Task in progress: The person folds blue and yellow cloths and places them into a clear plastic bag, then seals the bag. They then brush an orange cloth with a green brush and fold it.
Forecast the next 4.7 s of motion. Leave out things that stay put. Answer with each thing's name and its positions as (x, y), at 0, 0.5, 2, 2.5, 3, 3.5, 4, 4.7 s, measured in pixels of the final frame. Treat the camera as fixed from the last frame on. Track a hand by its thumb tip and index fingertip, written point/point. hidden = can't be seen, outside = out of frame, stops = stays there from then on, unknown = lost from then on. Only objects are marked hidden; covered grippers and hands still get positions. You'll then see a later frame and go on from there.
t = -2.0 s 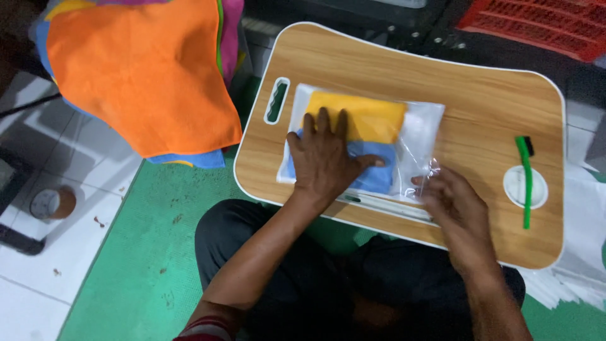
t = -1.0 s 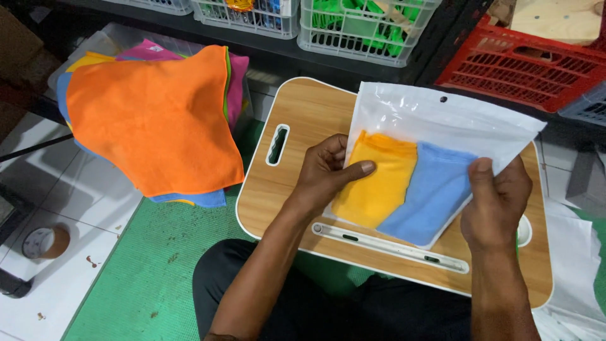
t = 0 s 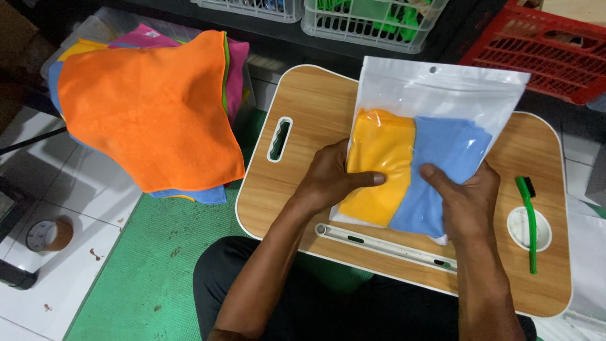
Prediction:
clear plastic bag with blue and yellow cloths: (419, 153) (463, 142) (412, 183) (460, 80) (451, 70) (458, 62) (461, 66) (469, 73)
left hand: (386, 179)/(380, 155) (386, 193)/(381, 137) (392, 118)/(394, 110) (439, 13)/(437, 8) outside outside outside outside/(467, 4)
right hand: (422, 166)/(437, 149) (511, 158)/(532, 119) (490, 116)/(491, 126) (550, 63)/(556, 58) (531, 57)/(546, 50) (539, 44)/(553, 37) (528, 49)/(538, 52) (530, 49)/(537, 47)

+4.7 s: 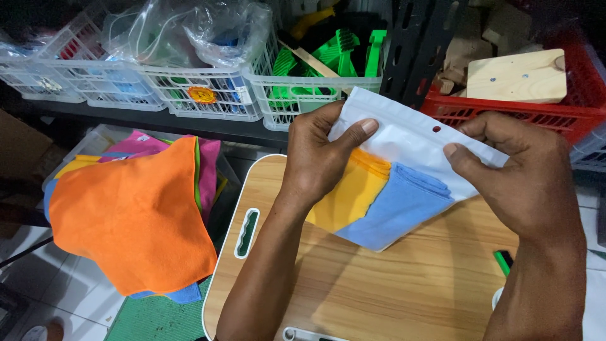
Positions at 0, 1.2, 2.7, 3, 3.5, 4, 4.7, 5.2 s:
clear plastic bag with blue and yellow cloths: (395, 175) (401, 183) (410, 202) (412, 206) (410, 211) (409, 214) (403, 222) (410, 201)
left hand: (374, 121)/(373, 121) (394, 134)/(392, 136) (406, 146)/(399, 159) (410, 151)/(398, 165) (412, 155)/(406, 166) (415, 159)/(407, 168) (420, 165)/(400, 176) (407, 146)/(398, 152)
right hand: (451, 147)/(456, 145) (436, 157)/(443, 143) (433, 149)/(438, 144) (433, 154)/(437, 143) (428, 150)/(434, 144) (428, 150)/(434, 144) (427, 142)/(434, 149) (442, 154)/(448, 139)

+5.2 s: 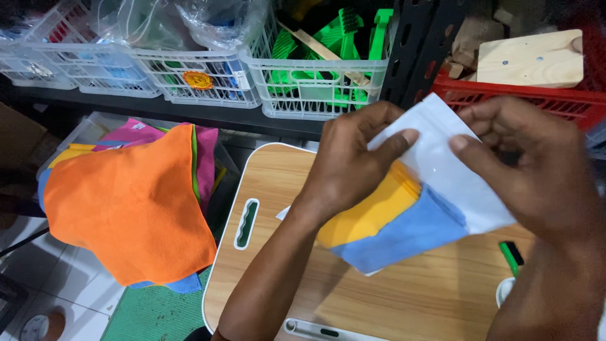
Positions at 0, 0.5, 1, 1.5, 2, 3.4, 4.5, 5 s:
clear plastic bag with blue and yellow cloths: (417, 191) (417, 155) (431, 159) (427, 175) (414, 174) (371, 146) outside outside
left hand: (416, 132)/(406, 139) (367, 102)/(369, 104) (419, 123)/(419, 123) (413, 137)/(407, 141) (346, 127)/(342, 129) (276, 86)/(283, 115) outside outside
right hand: (452, 142)/(458, 125) (499, 128)/(506, 119) (451, 133)/(463, 128) (453, 152)/(472, 154) (507, 156)/(518, 153) (433, 188)/(449, 101) unknown

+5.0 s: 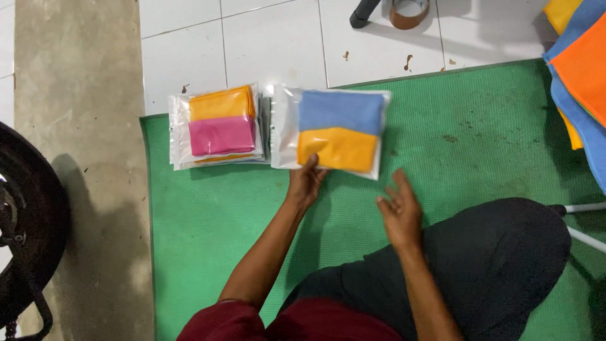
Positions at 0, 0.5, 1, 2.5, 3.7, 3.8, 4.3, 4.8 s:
clear plastic bag with blue and yellow cloths: (329, 131) (313, 122) stops
orange cloth: (585, 71) (585, 71) (585, 71) (585, 71) (585, 71) (585, 71) outside outside
left hand: (316, 152)/(315, 145) (305, 163)/(298, 163) (342, 128)/(319, 100) (316, 145)/(299, 120) (337, 140)/(330, 110) (381, 126)/(380, 105) outside outside
right hand: (378, 197)/(405, 166) (375, 206)/(382, 183) (370, 203)/(370, 181) (315, 158)/(323, 122) (377, 163)/(374, 131) (416, 151)/(413, 121) outside outside

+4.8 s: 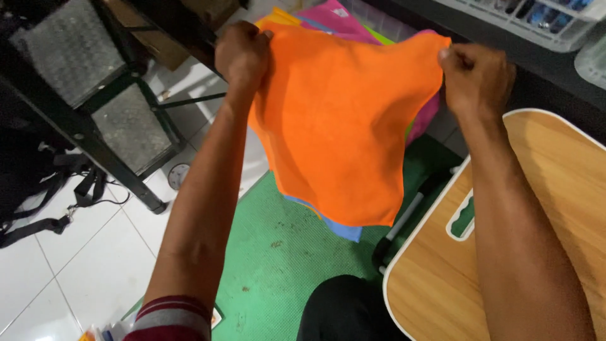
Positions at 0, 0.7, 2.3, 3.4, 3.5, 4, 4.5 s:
orange cloth: (346, 118) (334, 118) outside outside stops
green brush: hidden hidden hidden outside outside outside (565, 235)
left hand: (271, 34)/(261, 40) (250, 19)/(249, 19) (206, 270)/(197, 261) (517, 254)/(565, 252) (516, 260)/(561, 253) (524, 262)/(558, 229) (558, 284)/(558, 230)
right hand: (444, 58)/(448, 65) (440, 63)/(426, 25) outside outside outside outside (583, 305)/(587, 258)

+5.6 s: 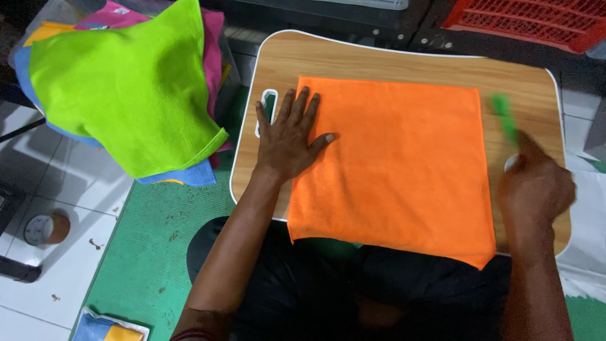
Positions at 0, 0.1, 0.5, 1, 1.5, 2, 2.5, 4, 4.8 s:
orange cloth: (390, 166) (390, 166) (390, 166) (390, 166) (390, 166) (390, 166) (390, 166) (390, 166) (404, 149)
green brush: (509, 128) (504, 120) (393, 116) (341, 110) (434, 124) (512, 138) (421, 139) (519, 169) (437, 143)
left hand: (335, 135)/(317, 95) (336, 135)/(317, 94) (341, 142)/(320, 97) (341, 141)/(320, 98) (347, 151)/(319, 95) (348, 157)/(319, 98) (348, 158)/(317, 96) (343, 156)/(337, 111) (383, 119)/(378, 79)
right hand: (516, 163)/(508, 129) (509, 158)/(504, 130) (422, 150)/(418, 142) (376, 146)/(360, 115) (451, 164)/(450, 143) (510, 169)/(510, 146) (440, 177)/(441, 165) (533, 207)/(533, 179) (459, 180)/(453, 151)

